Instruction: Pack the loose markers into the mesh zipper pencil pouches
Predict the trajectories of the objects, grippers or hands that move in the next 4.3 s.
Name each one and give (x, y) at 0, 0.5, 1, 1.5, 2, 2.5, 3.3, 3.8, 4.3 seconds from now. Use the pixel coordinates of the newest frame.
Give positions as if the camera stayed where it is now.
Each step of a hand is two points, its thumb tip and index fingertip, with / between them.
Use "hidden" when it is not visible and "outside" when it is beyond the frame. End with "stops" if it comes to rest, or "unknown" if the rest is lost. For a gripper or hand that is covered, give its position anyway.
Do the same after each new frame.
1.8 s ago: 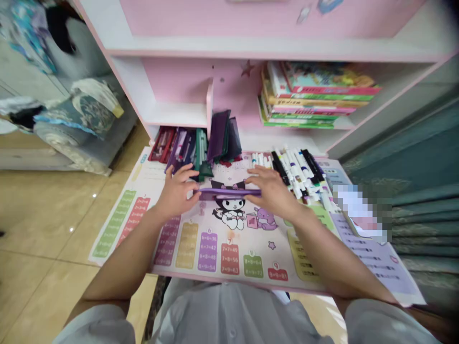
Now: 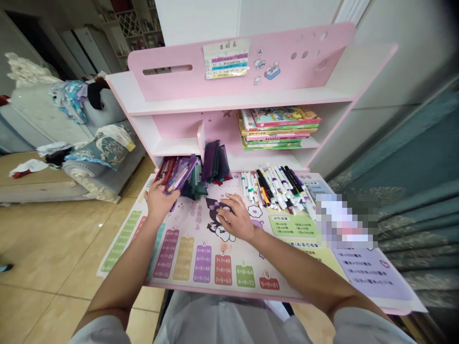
empty purple mesh pouch: (209, 160) (209, 160) (209, 160) (209, 160) (214, 160) (213, 160) (233, 180) (236, 210) (238, 222)
left hand: (177, 191)/(173, 191) (181, 178)/(175, 178) (189, 173)/(173, 171) (208, 170)/(202, 174) (217, 169)/(202, 171) (210, 169)/(201, 168) (207, 195)/(205, 198) (219, 217)/(216, 219) (209, 221)/(207, 217)
right hand: (220, 214)/(217, 212) (222, 212)/(219, 213) (221, 212)/(218, 214) (221, 212)/(218, 214) (221, 212)/(218, 213) (221, 212)/(218, 213) (222, 218)/(219, 216) (227, 216)/(227, 216) (230, 217)/(231, 221)

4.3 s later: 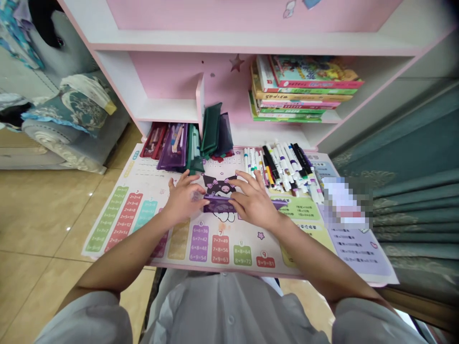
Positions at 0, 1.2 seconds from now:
left hand: (206, 201)/(203, 196) (212, 202)/(210, 203)
right hand: (231, 199)/(232, 202) (216, 197)/(217, 202)

